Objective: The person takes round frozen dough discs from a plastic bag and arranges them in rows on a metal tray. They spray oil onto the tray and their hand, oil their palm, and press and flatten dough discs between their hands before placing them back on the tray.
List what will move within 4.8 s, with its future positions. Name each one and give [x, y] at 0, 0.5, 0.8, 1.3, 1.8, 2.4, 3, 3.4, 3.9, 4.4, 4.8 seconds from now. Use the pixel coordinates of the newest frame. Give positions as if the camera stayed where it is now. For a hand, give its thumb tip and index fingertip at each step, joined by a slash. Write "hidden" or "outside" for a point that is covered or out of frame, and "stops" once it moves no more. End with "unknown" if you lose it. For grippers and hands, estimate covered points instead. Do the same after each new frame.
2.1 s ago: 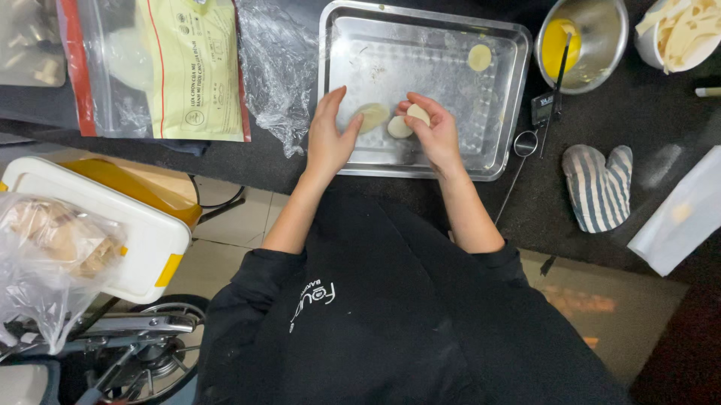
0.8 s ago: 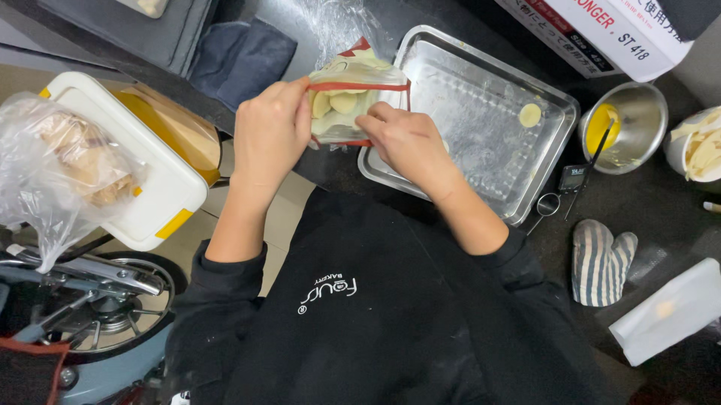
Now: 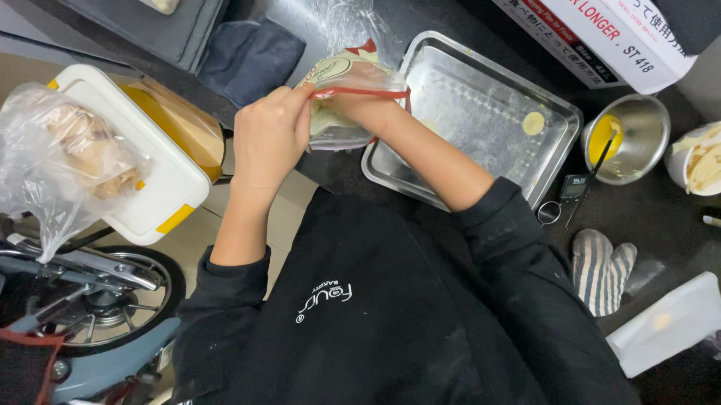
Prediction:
yellow and red zip bag of dough discs: [351, 96] [364, 94] [361, 93] [331, 73] [301, 51] [321, 58] [333, 62] [332, 82] [361, 66] [367, 262] [395, 303]
bunch of pale dough discs: hidden [340, 102] [358, 105] [412, 87] [426, 114] [416, 110] [440, 79] [439, 102] [438, 131] stops
left hand: [308, 102]/[311, 88] [316, 88]/[320, 76] [319, 86]/[324, 75] [272, 44]/[275, 37] [256, 76]/[229, 39] [273, 87]/[261, 82] [282, 90]/[296, 74] [325, 124]/[298, 69] [284, 108]/[279, 104] [317, 244]/[334, 223] [315, 313]/[334, 296]
right hand: [320, 98]/[325, 81] [334, 109]/[339, 82] [355, 106]/[357, 98] [424, 88]/[416, 90] [456, 104]/[470, 84] [418, 120]/[426, 87] [438, 81]/[446, 72] [341, 121]/[335, 47] [302, 113]/[301, 109] [383, 193]/[351, 166] [376, 306]/[343, 289]

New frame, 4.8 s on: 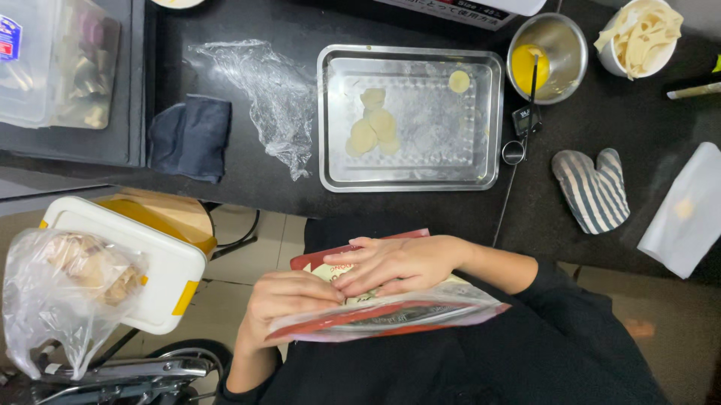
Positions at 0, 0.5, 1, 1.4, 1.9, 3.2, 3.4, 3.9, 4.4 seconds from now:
yellow and red zip bag of dough discs: [383, 290] [333, 232] [332, 224] [332, 206] [320, 193] [231, 86] stops
left hand: [320, 330]/[331, 307] [327, 254]/[331, 245] [312, 237]/[307, 234] [315, 227]/[308, 230] [309, 212]/[302, 214] [379, 144]/[381, 141] [379, 148]/[381, 146] [382, 157]/[378, 135] [377, 150]/[375, 136]
right hand: [378, 302]/[344, 299] [358, 257]/[348, 243] [340, 243]/[333, 227] [346, 230]/[343, 219] [341, 217]/[340, 204] [391, 149]/[397, 132] [410, 134]/[412, 126] [407, 143]/[410, 127] [397, 148]/[394, 143]

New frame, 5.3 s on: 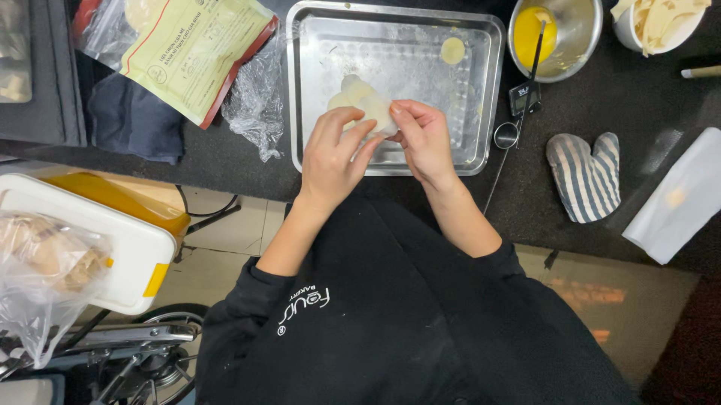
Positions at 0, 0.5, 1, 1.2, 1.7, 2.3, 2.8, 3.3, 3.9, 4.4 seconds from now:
bunch of pale dough discs: [356, 97] [356, 97] [356, 97] [356, 97] [356, 97] [356, 97] [355, 107] [382, 120] [384, 100] [372, 103]
round translucent separator sheet: [383, 120] [375, 117] [373, 124] [367, 127] [368, 141] [356, 129] [317, 34] stops
round translucent separator sheet: hidden hidden hidden hidden hidden hidden [352, 84] [357, 91] [299, 12] [299, 12]
left hand: [375, 141]/[369, 125] [370, 137]/[368, 130] [341, 118]/[341, 117] [350, 124]/[351, 124] [358, 135]/[360, 132] [339, 121]/[347, 121] [326, 42]/[308, 13] [354, 90]/[353, 83] [361, 81]/[347, 64] [362, 102]/[356, 98]
right hand: [398, 108]/[384, 107] [387, 120]/[380, 111] [384, 128]/[383, 101] [376, 129]/[378, 110] [374, 137]/[374, 123] [368, 133]/[369, 122] [365, 102]/[371, 86] [382, 119]/[384, 106] [395, 92]/[379, 94] [396, 93]/[384, 92]

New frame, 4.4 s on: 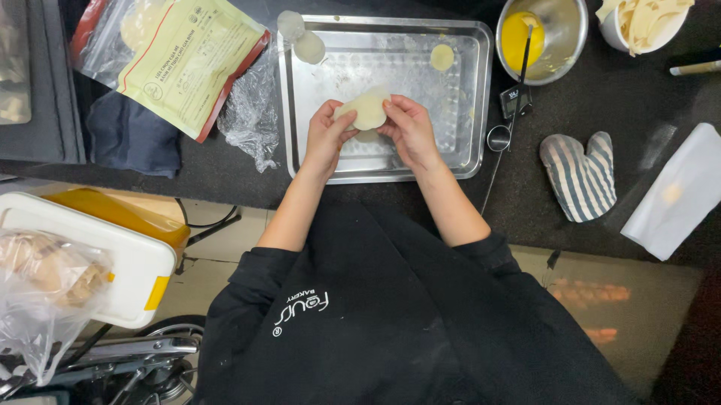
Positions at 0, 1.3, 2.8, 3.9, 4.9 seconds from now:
bunch of pale dough discs: [365, 110] [362, 123] [359, 139] [387, 150] hidden
round dough disc: hidden [426, 92] [440, 88] stops
round dough disc: hidden hidden [380, 126] [440, 115] [440, 115]
round dough disc: hidden hidden hidden [412, 144] [435, 145]
round translucent separator sheet: hidden hidden [345, 127] hidden [377, 125]
left hand: [356, 109]/[350, 106] [362, 118]/[368, 116] [368, 118]/[372, 119] [408, 138]/[409, 137] [372, 112]/[395, 104]
right hand: [389, 100]/[378, 99] [432, 85]/[431, 84] [386, 124]/[384, 121] [423, 148]/[422, 138] [383, 146]/[386, 136]

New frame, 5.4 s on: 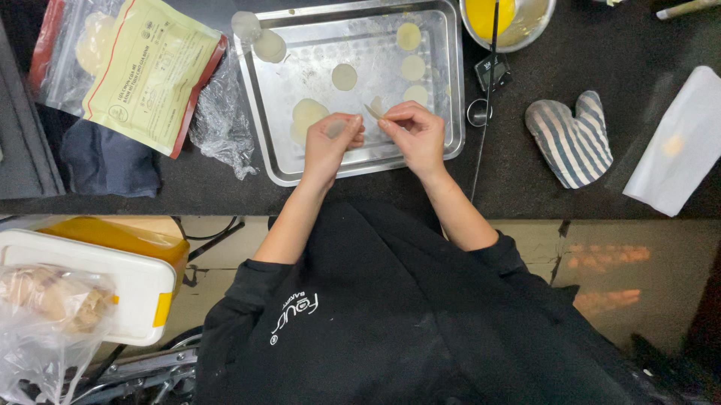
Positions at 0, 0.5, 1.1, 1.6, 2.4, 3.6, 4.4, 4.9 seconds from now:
round dough disc: [375, 108] [374, 110] [355, 96] [381, 69] [382, 39] stops
round dough disc: [344, 77] [344, 77] [344, 77] [349, 78] [354, 42] stops
round dough disc: [340, 121] [340, 121] [340, 121] [340, 121] [340, 121] [351, 115] [383, 74] [384, 72]
round translucent separator sheet: [335, 129] [330, 141] [305, 104] [281, 66] stops
left hand: [358, 119]/[361, 119] [332, 137]/[340, 124] [328, 109]/[329, 101] [354, 82]/[346, 64] [355, 40]/[353, 25] [345, 121]/[347, 113] [299, 109]/[291, 100] [316, 134]/[301, 119]
right hand: [383, 125]/[385, 119] [386, 109]/[387, 106] [350, 109]/[356, 94] [382, 62]/[384, 56] [371, 54]/[377, 41] [359, 111]/[354, 101] [389, 69]/[390, 64] [327, 135]/[325, 113]

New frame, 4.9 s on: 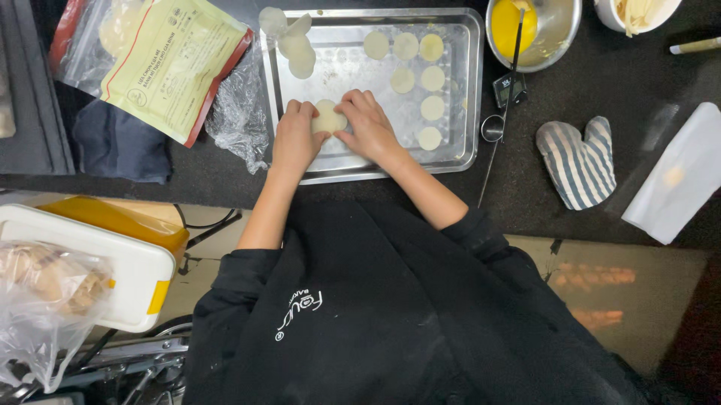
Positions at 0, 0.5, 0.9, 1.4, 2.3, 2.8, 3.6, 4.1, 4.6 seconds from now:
round dough disc: hidden [337, 125] [360, 110] [399, 112] [401, 112] [401, 112] [401, 112] [401, 112] hidden
round dough disc: hidden hidden hidden [355, 119] [396, 144] [397, 143] hidden hidden [401, 142]
round dough disc: hidden hidden hidden hidden [375, 140] [373, 78] stops
round dough disc: hidden hidden hidden hidden [325, 117] [331, 121] [339, 128] [355, 135] [398, 111]
left hand: [328, 134]/[314, 117] [334, 115]/[333, 111] [358, 119]/[359, 112] [353, 122]/[355, 117] [378, 137]/[370, 135] [365, 78]/[358, 65] [332, 119]/[332, 114] [330, 112]/[337, 114] [379, 110]/[372, 103]
right hand: [339, 136]/[339, 114] [341, 117]/[338, 113] [364, 126]/[370, 111] [403, 110]/[406, 105] [406, 141]/[410, 138] [405, 138]/[410, 131] [349, 121]/[347, 123] [372, 131]/[369, 127] [406, 108]/[403, 104]

